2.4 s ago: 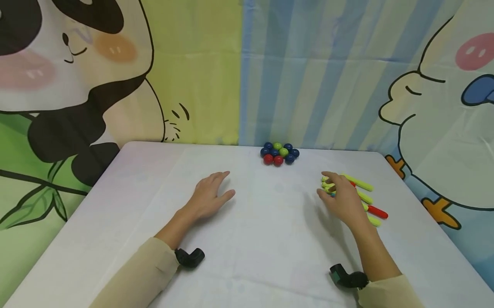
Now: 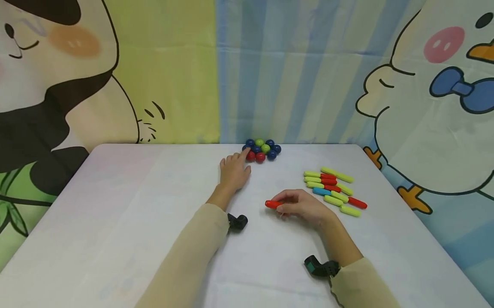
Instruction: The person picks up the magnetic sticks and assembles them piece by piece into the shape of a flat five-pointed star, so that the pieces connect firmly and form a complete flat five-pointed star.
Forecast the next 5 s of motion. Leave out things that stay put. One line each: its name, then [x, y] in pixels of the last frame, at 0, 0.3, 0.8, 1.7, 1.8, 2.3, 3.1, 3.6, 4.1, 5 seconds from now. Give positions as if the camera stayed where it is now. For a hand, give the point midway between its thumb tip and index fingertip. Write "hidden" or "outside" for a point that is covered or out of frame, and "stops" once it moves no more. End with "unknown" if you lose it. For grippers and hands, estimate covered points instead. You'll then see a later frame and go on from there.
red magnetic stick: [274, 204] [274, 204] [273, 204] [268, 197] [266, 197] [259, 199] [257, 202] [256, 203] [253, 204] [243, 196]
red magnetic ball: [251, 157] [251, 157] [246, 158] [244, 185] [244, 189] [241, 201] [241, 202] [241, 203] [240, 208] [243, 209]
left hand: [247, 157] [250, 156] [245, 157] [242, 184] [242, 189] [239, 200] [239, 202] [240, 203] [242, 209] [243, 212]
right hand: [273, 204] [272, 206] [272, 206] [266, 198] [264, 198] [257, 200] [256, 203] [256, 203] [257, 199] [256, 193]

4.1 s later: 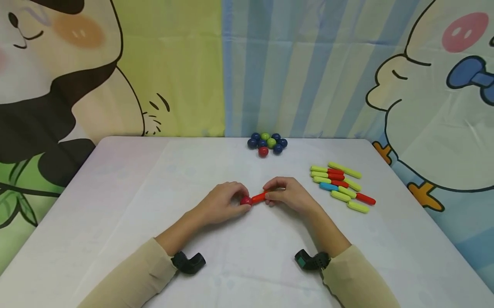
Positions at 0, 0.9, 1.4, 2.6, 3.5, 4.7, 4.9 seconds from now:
red magnetic stick: [259, 198] [249, 190] [248, 189] [248, 189] [242, 187] [236, 183] [236, 183]
light blue magnetic stick: [329, 187] [329, 187] [329, 187] [325, 186] [307, 174] [257, 197] [257, 198]
right hand: [262, 193] [261, 187] [285, 178] [323, 187] [302, 176] [255, 197] [255, 197]

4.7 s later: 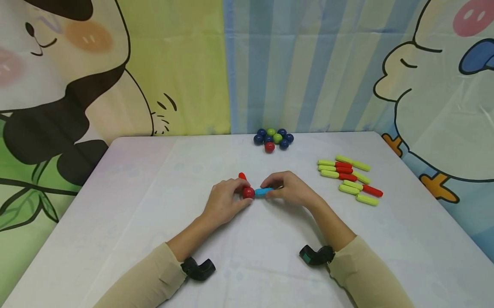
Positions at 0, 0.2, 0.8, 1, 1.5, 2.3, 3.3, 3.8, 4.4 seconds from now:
red magnetic ball: [269, 147] [269, 147] [269, 147] [269, 147] [269, 147] [267, 148] [276, 153] [278, 167] [277, 187]
right hand: [262, 192] [262, 192] [266, 183] [270, 171] [274, 153] [265, 148] [275, 150] [277, 165] [275, 186]

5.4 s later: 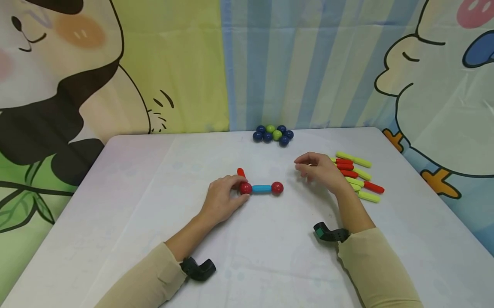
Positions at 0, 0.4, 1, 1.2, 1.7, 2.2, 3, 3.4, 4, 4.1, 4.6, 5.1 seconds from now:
yellow-green magnetic stick: [330, 171] [330, 171] [330, 171] [328, 170] [327, 170] [321, 164] [297, 171] [293, 171] [285, 173] [284, 173] [283, 175] [282, 176]
right hand: [294, 165] [309, 162] [329, 167] [328, 171] [326, 173] [319, 166] [296, 170] [291, 167] [284, 168] [284, 168] [283, 170] [283, 172]

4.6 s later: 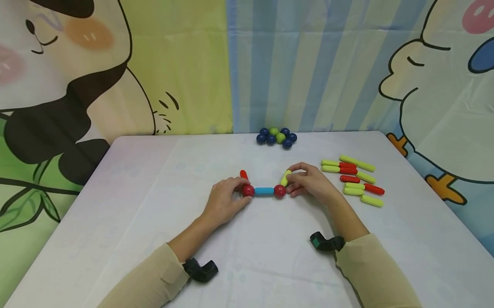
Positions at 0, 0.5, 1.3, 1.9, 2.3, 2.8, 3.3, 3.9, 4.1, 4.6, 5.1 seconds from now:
red magnetic stick: [244, 175] [244, 175] [247, 178] [253, 180] stops
red magnetic ball: [249, 191] [248, 190] [243, 189] [242, 185] stops
light blue magnetic stick: [264, 192] [264, 192] [258, 197] [248, 199] [246, 199] stops
red magnetic ball: [279, 191] [279, 191] [273, 202] [256, 212] [251, 214] [249, 215] [249, 215] [250, 216] [249, 216] stops
yellow-green magnetic stick: [286, 178] [285, 179] [283, 194] [273, 214] [269, 217] [266, 219] [266, 220] [267, 220] [267, 220] [264, 220] [262, 222]
dark blue magnetic ball: [287, 144] [287, 144] [287, 144] [287, 144] [287, 144] [287, 144] [288, 144] [288, 148] [287, 150] [283, 161] [280, 168]
left hand: [248, 192] [248, 192] [244, 186] [241, 183] stops
right hand: [286, 173] [286, 175] [282, 187] [292, 161] [291, 150] [290, 143] [289, 144] [287, 148] [287, 149] [283, 160] [280, 168]

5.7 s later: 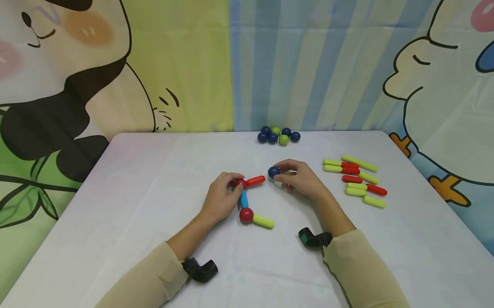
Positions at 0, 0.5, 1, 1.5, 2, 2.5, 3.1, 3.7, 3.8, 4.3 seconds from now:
yellow-green magnetic stick: [333, 169] [333, 169] [333, 169] [333, 169] [333, 169] [333, 169] [330, 169] [329, 166] [329, 165] [317, 164]
right hand: [273, 173] [270, 177] [272, 176] [282, 170] [298, 163] [328, 161] [331, 170] [328, 168] [328, 168] [315, 166]

